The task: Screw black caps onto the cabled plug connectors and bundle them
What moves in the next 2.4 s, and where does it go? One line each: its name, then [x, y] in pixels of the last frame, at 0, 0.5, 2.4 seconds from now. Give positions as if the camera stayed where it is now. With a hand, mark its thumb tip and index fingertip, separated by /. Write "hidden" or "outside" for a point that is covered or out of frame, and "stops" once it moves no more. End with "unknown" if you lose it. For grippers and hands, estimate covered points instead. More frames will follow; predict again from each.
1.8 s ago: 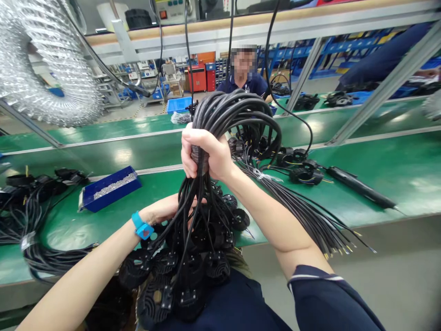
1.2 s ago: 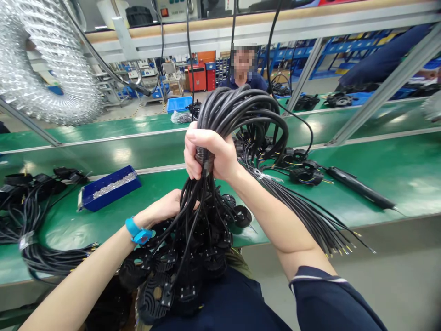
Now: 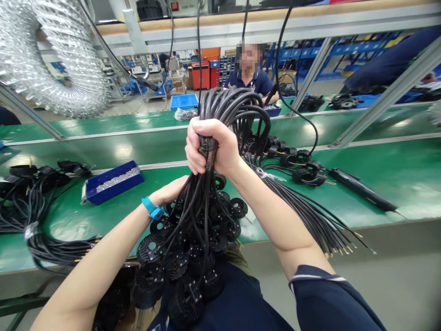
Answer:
bundle of black cables with round connectors: [201, 195] [201, 192] outside
left hand: [207, 178]/[209, 189] [194, 173]/[199, 183] outside
right hand: [191, 119]/[200, 142] [195, 115]/[200, 139] [152, 275]/[146, 271]

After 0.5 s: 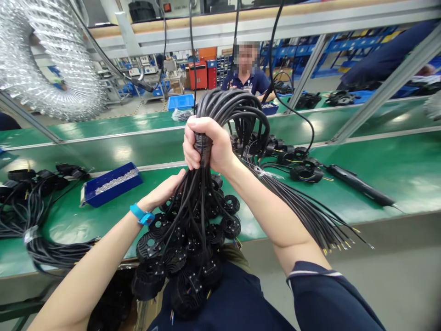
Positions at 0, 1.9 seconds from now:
bundle of black cables with round connectors: [198, 191] outside
left hand: [192, 172]/[197, 183] outside
right hand: [188, 115]/[195, 139] [152, 275]/[146, 271]

